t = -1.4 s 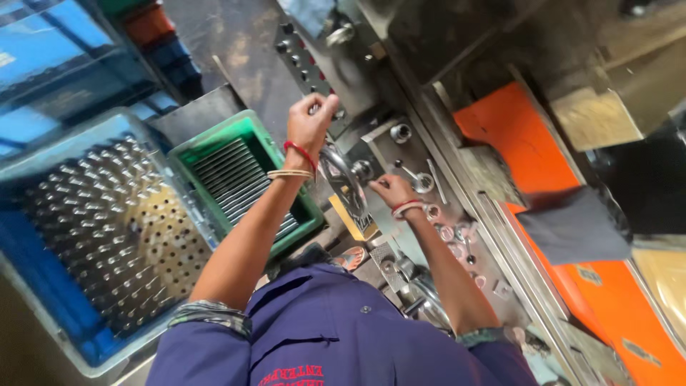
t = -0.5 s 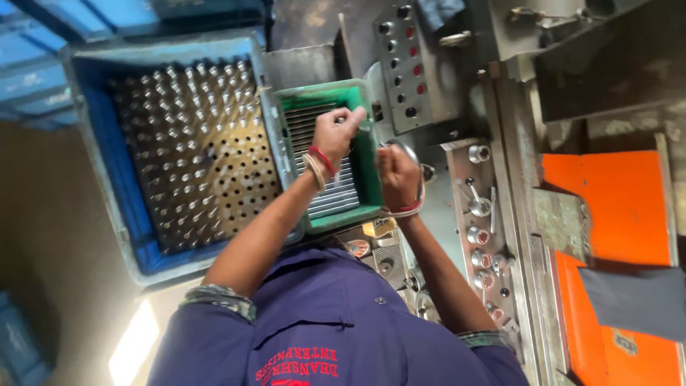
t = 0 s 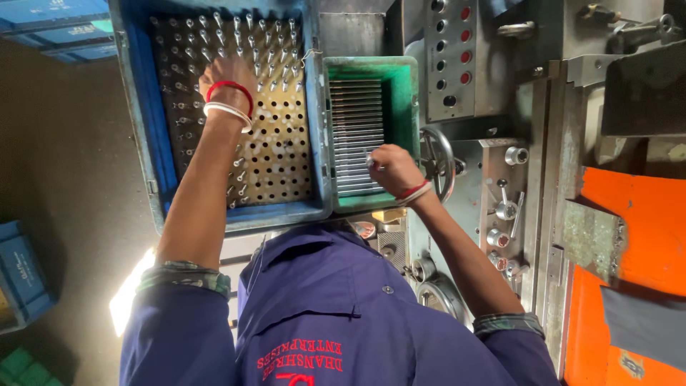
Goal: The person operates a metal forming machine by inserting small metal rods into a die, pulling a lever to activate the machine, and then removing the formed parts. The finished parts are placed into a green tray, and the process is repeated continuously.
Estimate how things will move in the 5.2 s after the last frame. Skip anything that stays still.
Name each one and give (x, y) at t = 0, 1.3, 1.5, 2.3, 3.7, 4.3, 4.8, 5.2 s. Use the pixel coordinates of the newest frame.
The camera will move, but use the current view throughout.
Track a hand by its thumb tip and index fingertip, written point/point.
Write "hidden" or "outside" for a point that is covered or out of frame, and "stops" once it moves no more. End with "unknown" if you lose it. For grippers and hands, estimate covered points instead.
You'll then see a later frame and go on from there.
steel rod: hidden (411, 164) (416, 179) (409, 168) (638, 132) outside hidden hidden
small metal clamp collar: hidden (404, 136) (428, 134) (428, 173) hidden outside hidden hidden
metal hex key: (371, 162) (435, 175) (443, 180) (477, 202) hidden hidden hidden hidden
left hand: (244, 70)/(240, 74) (401, 125)/(404, 136) (426, 123)/(429, 132) (436, 180)/(419, 190) (650, 147)/(647, 145) outside outside (685, 322)/(678, 317)
right hand: (370, 166)/(371, 164) (424, 187)/(431, 191) (411, 204)/(426, 202) (428, 220)/(434, 216) outside outside outside outside

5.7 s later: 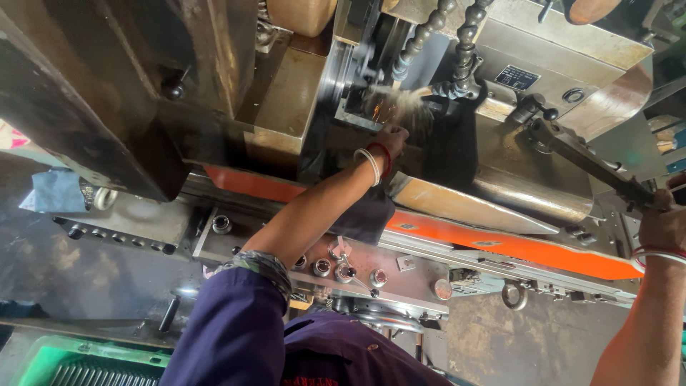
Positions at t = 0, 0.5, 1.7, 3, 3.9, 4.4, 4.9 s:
steel rod: hidden hidden hidden (404, 139) hidden hidden (401, 99)
steel rod: hidden hidden (407, 98) (408, 100) (404, 104) (397, 106) (390, 108)
small metal clamp collar: hidden hidden (378, 87) (378, 87) (377, 91) (368, 98) (360, 104)
left hand: (410, 128)/(410, 130) (409, 127)/(408, 128) (403, 79)/(409, 90) (399, 78)/(400, 93) (380, 72)/(385, 80) (384, 95)/(385, 99) (380, 86)/(377, 86)
right hand: (663, 193)/(658, 203) (664, 192)/(657, 195) (663, 195)/(655, 204) (668, 201)/(662, 211) (649, 222)/(652, 230) unknown

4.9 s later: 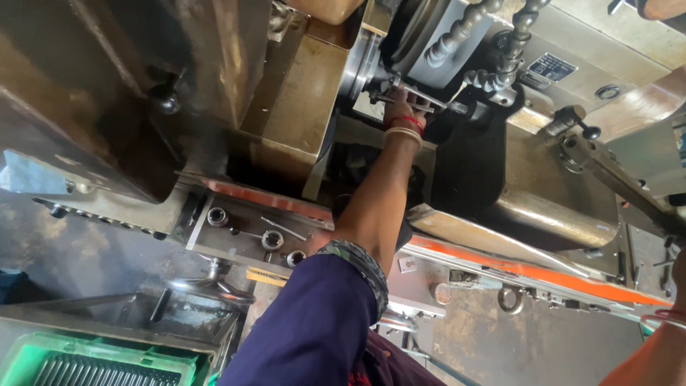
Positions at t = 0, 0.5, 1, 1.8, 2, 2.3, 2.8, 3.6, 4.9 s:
steel rod: (407, 104) (403, 102) (432, 95) (78, 323) (59, 352) (34, 378) outside hidden hidden
small metal clamp collar: (375, 98) (376, 98) (433, 78) (97, 316) (78, 343) (49, 369) outside hidden (82, 379)
metal hex key: hidden hidden hidden hidden (78, 350) (61, 369) hidden hidden hidden
left hand: (399, 79)/(395, 77) (397, 77)/(394, 74) (460, 101)/(455, 84) (88, 297)/(104, 310) (57, 323)/(81, 334) (35, 352)/(60, 361) outside outside (76, 380)/(92, 373)
right hand: (656, 235)/(674, 232) (685, 248)/outside (346, 288)/(343, 273) (129, 308)/(142, 319) (86, 339)/(104, 356) (67, 363)/(93, 375) outside outside outside

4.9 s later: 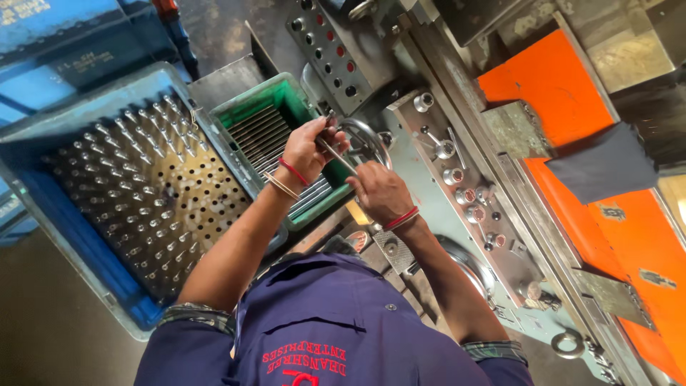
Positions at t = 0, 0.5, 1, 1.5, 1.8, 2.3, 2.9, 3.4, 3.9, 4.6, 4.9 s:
steel rod: (338, 157) (304, 172) (296, 195) (342, 139) (294, 130) (345, 115) (681, 97) hidden hidden hidden hidden
small metal clamp collar: (329, 118) (332, 133) (340, 145) (363, 136) (441, 117) (576, 85) outside hidden hidden hidden hidden
left hand: (323, 116)/(330, 121) (343, 125)/(341, 140) (347, 146)/(340, 165) (370, 126)/(363, 147) (285, 117)/(289, 123) (362, 68)/(364, 73) outside (666, 124)/(657, 129) (639, 147)/(631, 149) (635, 155)/(628, 157) (654, 144)/(644, 149)
right hand: (346, 183)/(361, 181) (361, 174)/(363, 167) (355, 179)/(360, 171) (375, 176)/(382, 205) (410, 202)/(410, 227) (481, 333)/(484, 335) outside outside outside outside outside

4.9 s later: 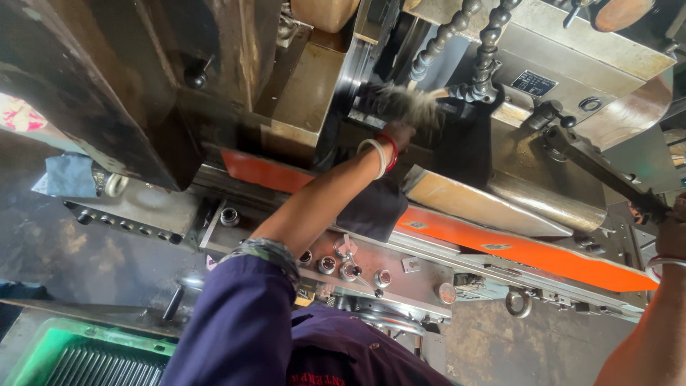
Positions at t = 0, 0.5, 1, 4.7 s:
steel rod: hidden (417, 97) (417, 97) (410, 137)
steel rod: hidden (417, 162) (420, 143) hidden
small metal clamp collar: hidden (392, 84) (392, 84) (409, 98)
left hand: (424, 127)/(423, 133) (420, 91)/(424, 103) (409, 76)/(416, 88) (435, 120)/(440, 103)
right hand: (677, 194)/(672, 194) (680, 202)/(671, 207) (683, 211)/(679, 228) (386, 268)/(378, 265)

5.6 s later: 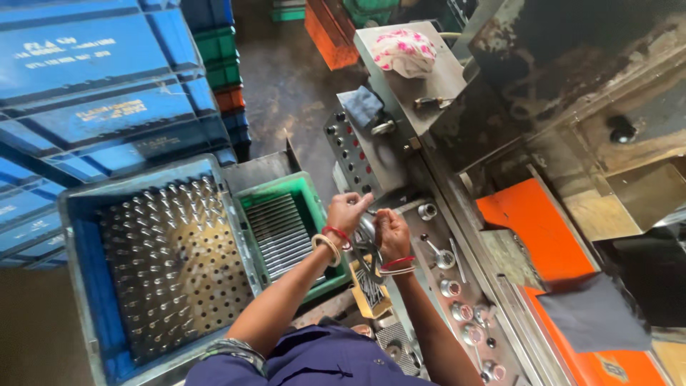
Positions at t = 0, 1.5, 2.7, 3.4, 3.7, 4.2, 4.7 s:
steel rod: (352, 202) (168, 256) hidden hidden hidden hidden hidden
steel rod: hidden (289, 255) (275, 239) (324, 258) (317, 271) (288, 279) (307, 265)
small metal clamp collar: (366, 208) hidden hidden (322, 222) (324, 226) (324, 252) (330, 264)
metal hex key: hidden (285, 254) (295, 246) (324, 253) (337, 256) (360, 262) (333, 289)
left hand: (369, 194)/(360, 205) (179, 238)/(187, 246) (251, 214)/(257, 231) (308, 219)/(317, 231) (314, 221)/(322, 228) (330, 246)/(327, 260) (338, 262)/(329, 279)
right hand: (384, 212)/(375, 222) (292, 261)/(293, 258) (295, 255)/(300, 260) (337, 283)/(345, 286) (322, 294)/(333, 296) (337, 296)/(338, 287) (328, 304)/(333, 310)

